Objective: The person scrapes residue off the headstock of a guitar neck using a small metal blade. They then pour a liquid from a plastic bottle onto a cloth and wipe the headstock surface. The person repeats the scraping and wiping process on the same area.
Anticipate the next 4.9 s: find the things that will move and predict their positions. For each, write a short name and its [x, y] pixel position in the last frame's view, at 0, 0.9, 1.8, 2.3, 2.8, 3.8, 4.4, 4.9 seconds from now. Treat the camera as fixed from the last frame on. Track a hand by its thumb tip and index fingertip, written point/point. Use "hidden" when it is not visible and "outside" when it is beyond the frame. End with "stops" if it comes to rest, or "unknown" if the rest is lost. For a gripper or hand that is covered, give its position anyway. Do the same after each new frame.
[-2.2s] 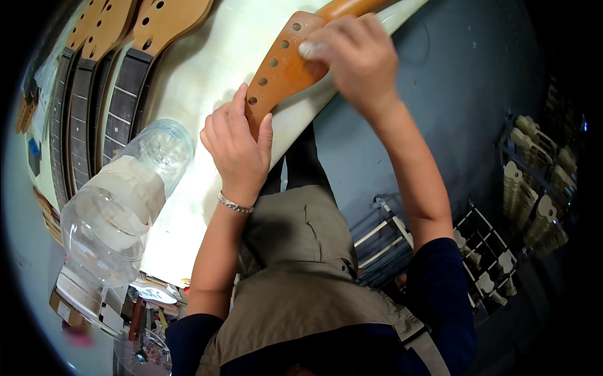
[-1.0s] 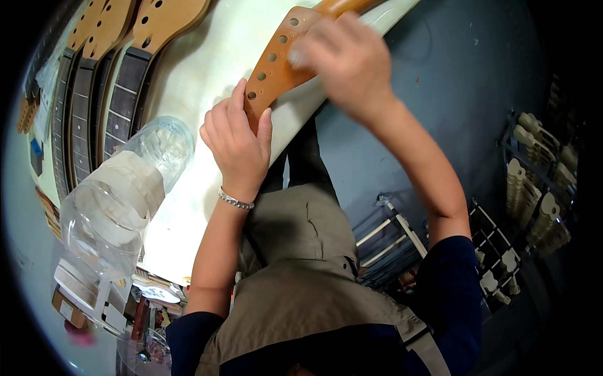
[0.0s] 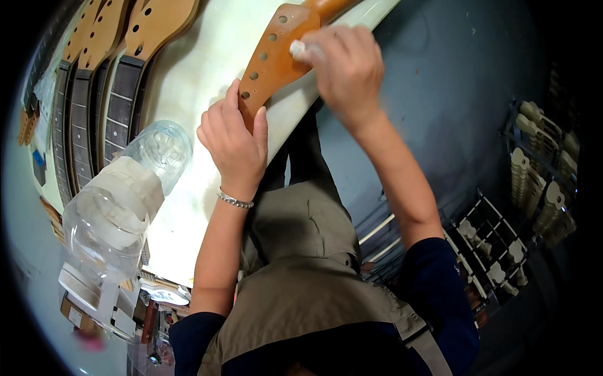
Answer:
orange wooden guitar neck: [284, 51] [299, 37] [297, 40] [298, 34] [291, 41] [287, 48] stops
small metal blade: hidden hidden hidden hidden outside [331, 39] [306, 44] [305, 46]
left hand: [260, 108]/[235, 81] [286, 36]/[284, 30] [282, 57]/[288, 49] [283, 63]/[287, 59] [287, 85]/[261, 98] [258, 109]/[227, 80] [261, 111]/[227, 79] [263, 112]/[230, 80]
right hand: [298, 55]/[304, 52] outside outside outside outside [334, 43]/[330, 35] [318, 43]/[319, 39] [320, 47]/[319, 42]

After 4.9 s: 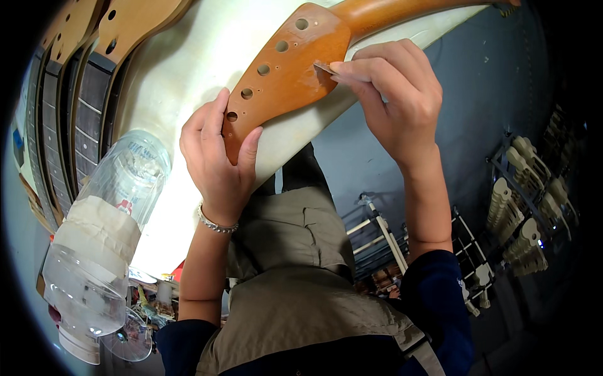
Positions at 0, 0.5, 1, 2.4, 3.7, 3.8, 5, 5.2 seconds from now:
small metal blade: [328, 70] [327, 62] [327, 77] [332, 67] [320, 74] [323, 82] [324, 88] [326, 86]
right hand: [343, 71]/[346, 68] [342, 68]/[343, 67] [344, 80]/[343, 76] [340, 82]/[343, 76] [341, 72]/[336, 71] [342, 74]/[337, 73] [333, 98]/[337, 88] [333, 98]/[337, 89]

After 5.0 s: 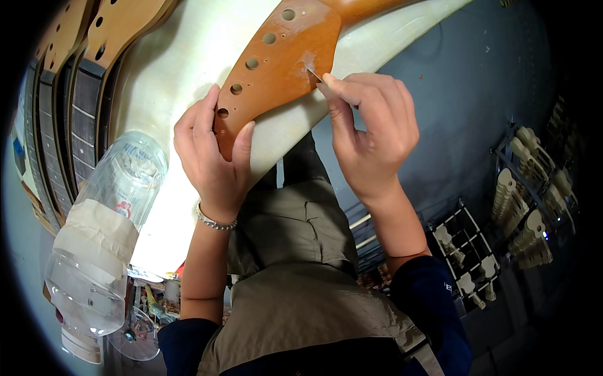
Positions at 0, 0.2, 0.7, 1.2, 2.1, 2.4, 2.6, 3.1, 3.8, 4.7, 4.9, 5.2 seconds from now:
small metal blade: [318, 79] [321, 76] [326, 67] [314, 81] [315, 76] [315, 73] [321, 70] [325, 70] [316, 77] [312, 75] [319, 68] [318, 68]

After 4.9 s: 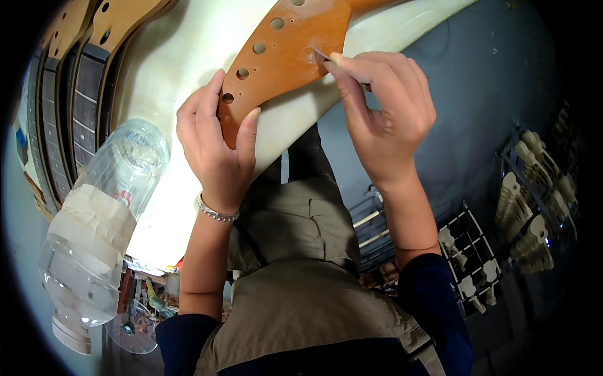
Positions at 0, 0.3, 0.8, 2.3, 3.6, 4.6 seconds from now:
small metal blade: [327, 57] [326, 58] [322, 66] [370, 59] [320, 42] [320, 60]
left hand: [252, 110]/[221, 71] [252, 110]/[221, 71] [253, 111]/[221, 73] [316, 171]/[316, 163] [263, 107]/[220, 65] [265, 106]/[222, 67]
right hand: [333, 72]/[338, 65] [337, 72]/[340, 62] [334, 74]/[336, 67] [360, 61]/[366, 54] [339, 43]/[332, 37] [339, 56]/[336, 55]

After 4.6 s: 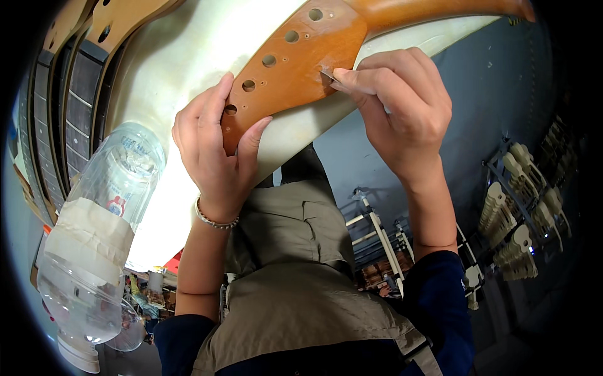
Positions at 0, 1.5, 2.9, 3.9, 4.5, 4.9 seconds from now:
small metal blade: [331, 77] [332, 88] [328, 94] [367, 166] [339, 77] [335, 88]
left hand: [267, 116]/[228, 74] [267, 116]/[229, 73] [265, 114]/[229, 71] [294, 172]/[282, 173] [276, 116]/[232, 64] [275, 115]/[234, 63]
right hand: [349, 75]/[348, 75] [349, 88]/[348, 87] [345, 107]/[341, 98] [364, 162]/[362, 156] [347, 91]/[353, 84] [347, 100]/[354, 90]

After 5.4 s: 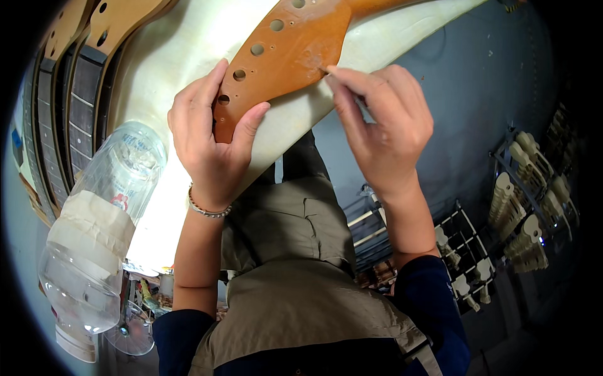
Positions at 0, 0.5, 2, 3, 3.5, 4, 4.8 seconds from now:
small metal blade: [326, 71] [332, 68] [327, 71] [326, 71] [334, 63] [316, 67] [327, 59]

